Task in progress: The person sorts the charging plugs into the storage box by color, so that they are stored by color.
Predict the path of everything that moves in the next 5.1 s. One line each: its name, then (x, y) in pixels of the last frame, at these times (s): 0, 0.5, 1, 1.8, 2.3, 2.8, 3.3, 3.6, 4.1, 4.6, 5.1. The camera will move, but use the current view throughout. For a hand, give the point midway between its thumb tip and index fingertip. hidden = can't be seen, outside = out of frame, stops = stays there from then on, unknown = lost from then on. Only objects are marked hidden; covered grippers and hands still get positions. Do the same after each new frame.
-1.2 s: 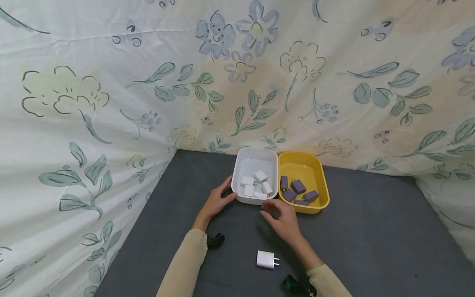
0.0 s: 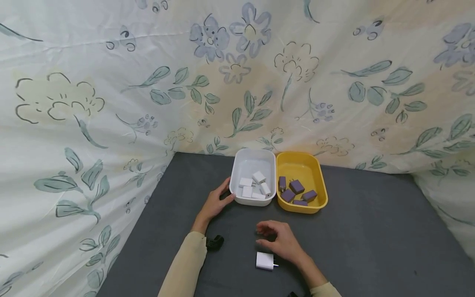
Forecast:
white charging plug: (265, 261) (265, 261) (264, 260) (264, 249) (262, 247) (260, 243) (258, 233) (257, 222) (253, 207) (250, 192) (248, 189)
right hand: (257, 235) (256, 247) (259, 258) (266, 247) (265, 243) (264, 240) (263, 231) (262, 222) (260, 207) (256, 194) (252, 190)

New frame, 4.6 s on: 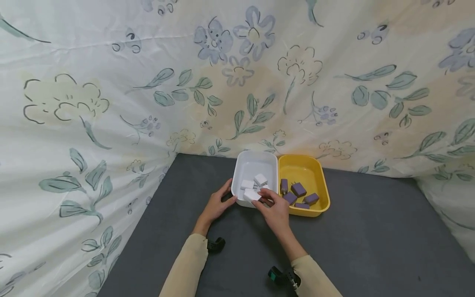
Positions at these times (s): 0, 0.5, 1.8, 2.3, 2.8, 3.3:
white charging plug: (252, 195) (249, 192) (244, 185) (240, 188) stops
right hand: (258, 197) (254, 193) (250, 183) (258, 184) (267, 186) (276, 188)

